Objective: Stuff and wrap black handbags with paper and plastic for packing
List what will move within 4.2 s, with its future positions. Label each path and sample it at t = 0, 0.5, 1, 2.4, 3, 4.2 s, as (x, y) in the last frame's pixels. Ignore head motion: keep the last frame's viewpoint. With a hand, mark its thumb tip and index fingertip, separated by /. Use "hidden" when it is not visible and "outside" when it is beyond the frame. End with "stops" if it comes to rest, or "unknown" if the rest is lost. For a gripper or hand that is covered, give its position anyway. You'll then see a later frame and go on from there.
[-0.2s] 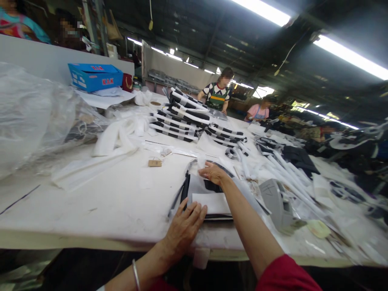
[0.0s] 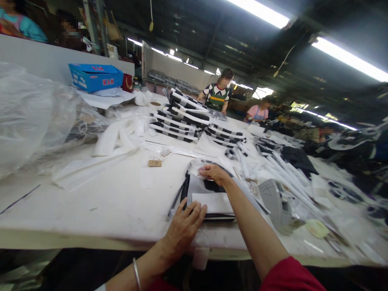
translucent white wrapping strip: (198, 169) (202, 167) (203, 185) (196, 239) (204, 211) (202, 196)
left hand: (198, 220)/(206, 208) (196, 210)/(204, 201) (196, 210)/(204, 201) (194, 208)/(203, 203) (197, 210)/(205, 205) (201, 207)/(209, 198)
right hand: (198, 173)/(199, 170) (200, 165)/(200, 166) (204, 182)/(201, 182) (210, 254)/(198, 249) (211, 211)/(203, 209) (206, 190)/(207, 194)

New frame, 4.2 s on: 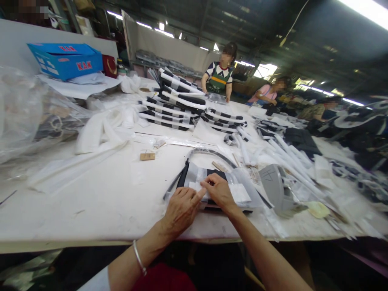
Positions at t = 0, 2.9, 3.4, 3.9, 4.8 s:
small piece of clear tape: hidden (310, 234) (206, 189) (195, 187) hidden
right hand: (202, 182)/(204, 186) (304, 220)/(308, 230) (212, 193)/(215, 194) (200, 191)/(200, 186) (223, 169)/(222, 161)

